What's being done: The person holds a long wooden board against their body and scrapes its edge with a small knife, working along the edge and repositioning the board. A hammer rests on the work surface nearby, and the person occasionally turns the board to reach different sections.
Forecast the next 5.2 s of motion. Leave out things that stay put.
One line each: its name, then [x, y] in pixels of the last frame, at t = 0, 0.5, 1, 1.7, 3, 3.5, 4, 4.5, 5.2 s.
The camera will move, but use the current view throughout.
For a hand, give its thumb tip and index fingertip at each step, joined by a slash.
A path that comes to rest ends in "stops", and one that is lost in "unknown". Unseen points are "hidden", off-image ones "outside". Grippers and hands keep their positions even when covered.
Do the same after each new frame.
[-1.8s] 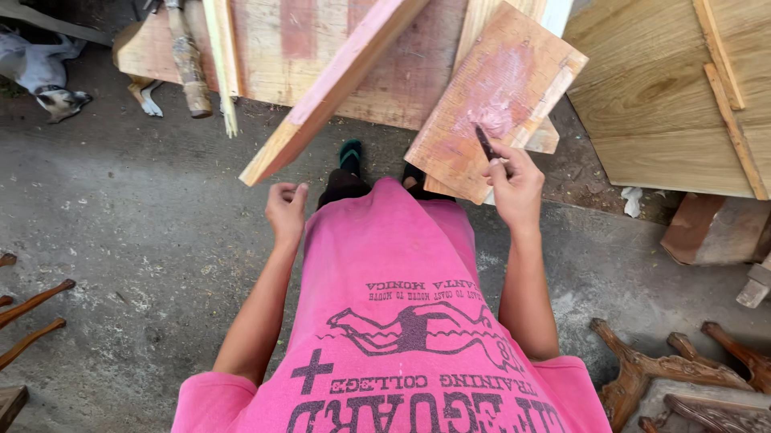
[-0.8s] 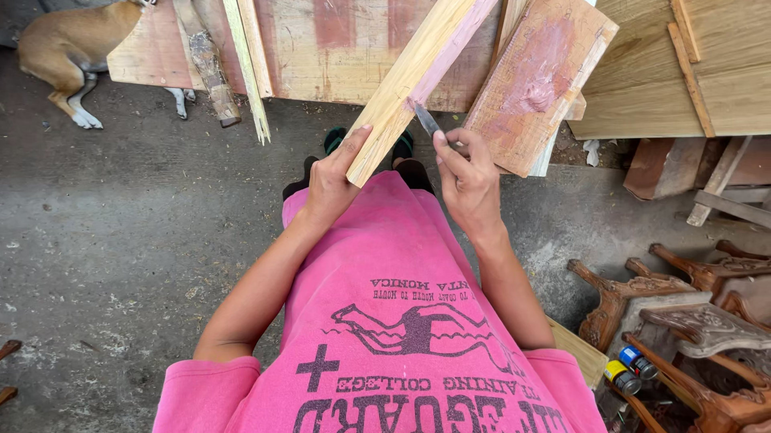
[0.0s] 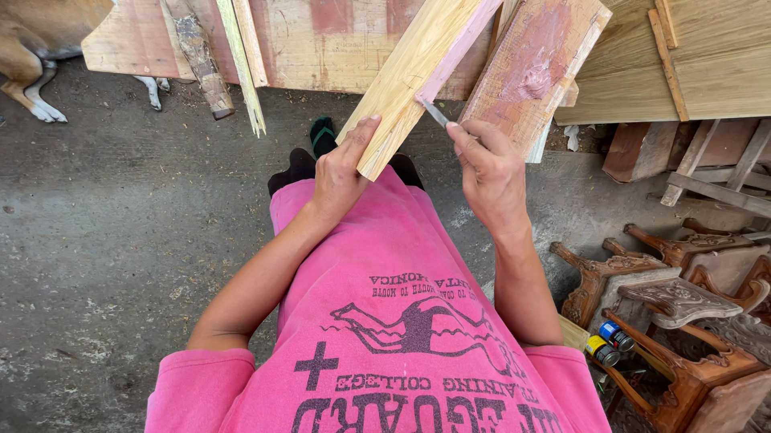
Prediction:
wooden board with pink-coated edge: [434, 53] [431, 54] [431, 55] [429, 57] [427, 67] [427, 64] [426, 62] [423, 70] [421, 70]
small knife: [445, 121] [434, 144] [427, 141] [429, 139] [424, 168] [433, 177] [433, 145] [404, 184] [430, 149]
right hand: [459, 148]/[452, 125] [446, 167]/[440, 147] [438, 169]/[432, 150] [446, 168]/[435, 143] [442, 194]/[430, 173] [445, 199]/[435, 181] [447, 172]/[442, 148] [427, 208]/[407, 187] [443, 178]/[437, 155]

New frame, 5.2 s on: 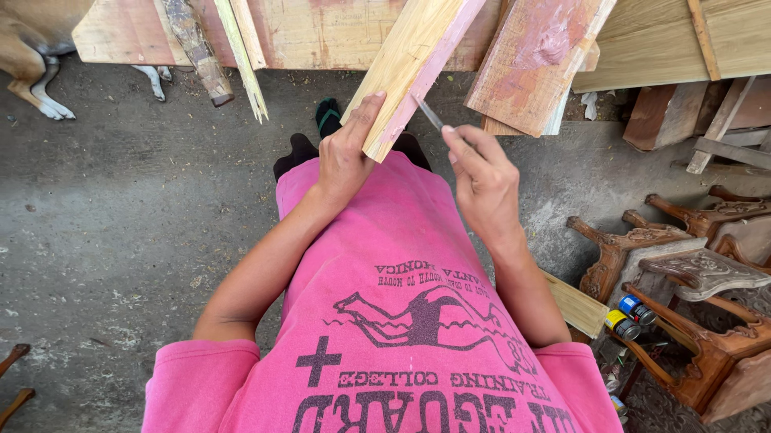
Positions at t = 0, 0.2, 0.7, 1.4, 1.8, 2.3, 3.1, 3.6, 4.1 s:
wooden board with pink-coated edge: [426, 38] [426, 38] [431, 44] [431, 46] [428, 45] [427, 44] [425, 44] [424, 40] [441, 12]
small knife: [438, 124] [417, 156] [419, 181] [406, 177] [421, 163] [424, 152] [398, 176] [417, 159] [411, 169]
left hand: [382, 133]/[376, 88] [386, 135]/[379, 88] [387, 136]/[381, 90] [389, 136]/[381, 89] [382, 136]/[382, 90] [381, 136]/[379, 91] [381, 132]/[378, 89] [380, 136]/[375, 90] [366, 131]/[369, 87]
right hand: [454, 154]/[447, 130] [441, 185]/[423, 163] [433, 203]/[417, 184] [422, 200]/[404, 176] [440, 183]/[425, 164] [443, 177]/[428, 154] [424, 195]/[400, 178] [440, 179]/[422, 160] [436, 186]/[426, 172]

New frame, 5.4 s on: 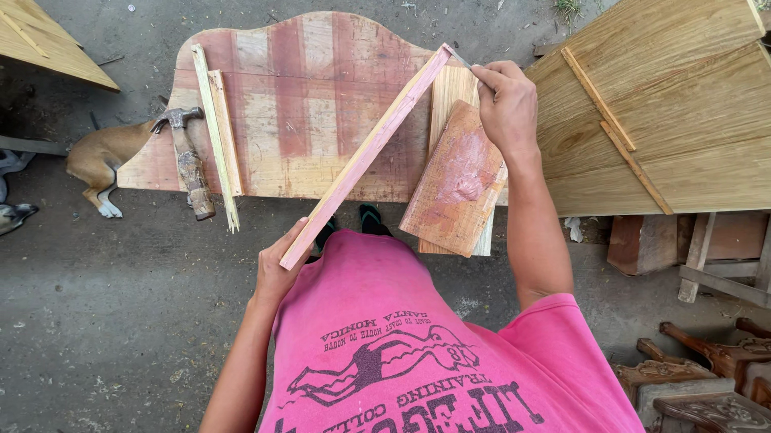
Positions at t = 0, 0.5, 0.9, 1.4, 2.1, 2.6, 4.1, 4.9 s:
wooden board with pink-coated edge: [365, 158] [366, 155] [367, 155] [371, 154] [375, 153] [376, 154] stops
small knife: [467, 66] [468, 55] [465, 64] [456, 68] [454, 86] [461, 80] [432, 150] [419, 164]
right hand: [480, 82]/[475, 67] [479, 69]/[474, 56] [476, 87]/[472, 69] [466, 84]/[457, 76] [465, 101]/[460, 91] [479, 96]/[472, 84] [439, 170]/[436, 153] [438, 186]/[429, 171]

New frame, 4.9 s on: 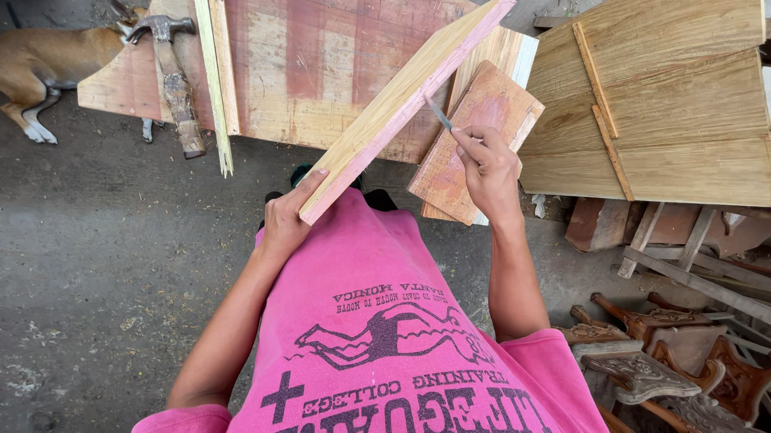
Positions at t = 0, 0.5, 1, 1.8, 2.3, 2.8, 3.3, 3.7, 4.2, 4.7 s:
wooden board with pink-coated edge: [400, 108] [400, 108] [400, 106] [399, 108] [399, 111] [378, 99] [339, 44] [336, 40] [317, 52] [317, 52]
small knife: [446, 121] [449, 126] [469, 147] [410, 145] [400, 186] [457, 190] [487, 208] [504, 205] [498, 204] [506, 217]
left hand: [323, 198]/[323, 167] [324, 197]/[323, 168] [329, 196]/[328, 164] [332, 200]/[335, 164] [332, 199]/[335, 165] [304, 175]/[306, 151] [291, 160]/[275, 131] [280, 166]/[258, 136] [364, 193]/[353, 182] [425, 181]/[423, 175]
right hand: [462, 148]/[456, 131] [468, 148]/[464, 133] [472, 156]/[472, 140] [425, 168]/[419, 152] [407, 208]/[405, 189] [452, 207]/[457, 189] [480, 230]/[488, 214] [497, 213]/[499, 204] [477, 206]/[489, 195] [485, 213]/[495, 202]

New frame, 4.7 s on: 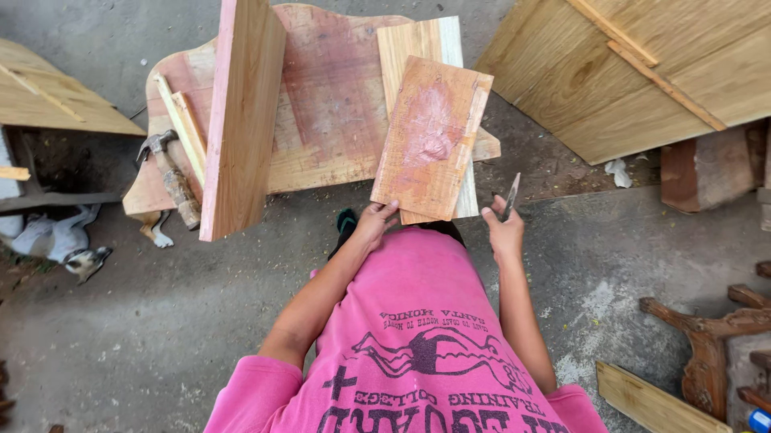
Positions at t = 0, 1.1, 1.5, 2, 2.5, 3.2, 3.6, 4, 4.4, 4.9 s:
small knife: [511, 201] [497, 201] [500, 195] [497, 187] [492, 188] [527, 168] [519, 173] [445, 182] [383, 181] [478, 185]
small mixing board with pink putty: [431, 137] [323, 120] [323, 120] [323, 120] [323, 120] [323, 120] [323, 120] [323, 120] [327, 120] [396, 130]
wooden board with pale stripe: [428, 115] [429, 121] [431, 121] [428, 120] [428, 119] [455, 120] [461, 116] [372, 152] [274, 180] [295, 161]
left hand: [402, 191]/[404, 186] [337, 188]/[346, 199] [342, 174]/[373, 187] [387, 183]/[401, 185] [424, 191]/[411, 194] [406, 215]/[395, 203] [419, 198]/[409, 183] [355, 247]/[343, 234] [284, 291]/[267, 276] [290, 272]/[275, 251]
right hand: [482, 203]/[495, 188] [477, 188]/[477, 192] [480, 187]/[477, 190] [474, 189]/[473, 184] [466, 197]/[470, 182] [495, 168]/[499, 158] [490, 177]/[490, 169] [420, 189]/[419, 185] [351, 184]/[367, 191] [445, 174]/[461, 183]

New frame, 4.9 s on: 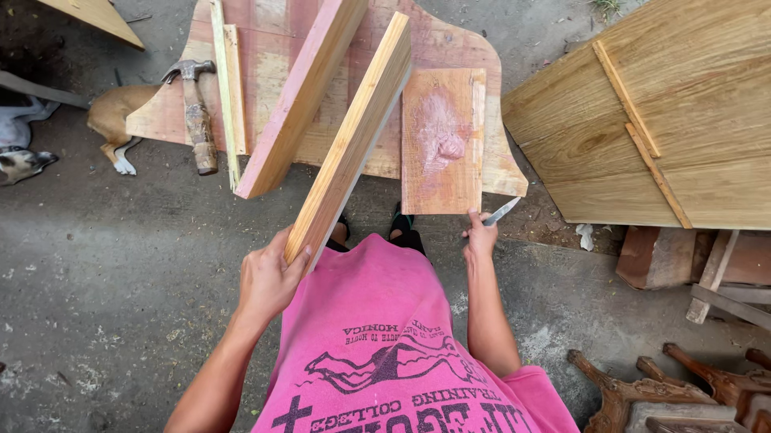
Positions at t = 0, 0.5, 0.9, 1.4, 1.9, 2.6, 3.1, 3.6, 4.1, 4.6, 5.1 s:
small knife: [496, 215] [506, 211] [462, 190] [451, 180] [443, 185] [456, 125] [408, 95] [432, 42] [425, 35] [426, 45] [459, 46]
wooden board with pale stripe: [352, 142] [382, 100] [386, 109] [372, 114] [372, 116] [391, 99] [386, 103] [385, 98] [384, 93] [385, 102] [387, 107]
left hand: [307, 250]/[295, 223] [345, 190]/[335, 169] [355, 203]/[340, 179] [341, 199]/[328, 180] [343, 201]/[330, 176] [345, 198]/[359, 153] [345, 186]/[359, 148] [353, 175]/[370, 135] [354, 169]/[368, 133] [352, 173]/[365, 138] [352, 188]/[369, 144]
right hand: [469, 196]/[481, 209] [501, 219]/[508, 207] [464, 195]/[463, 181] [456, 190]/[453, 174] [450, 190]/[445, 180] [460, 144]/[462, 129] [423, 110]/[419, 95] [443, 52]/[440, 40] [440, 42]/[439, 30] [440, 57]/[434, 35] [465, 62]/[462, 45]

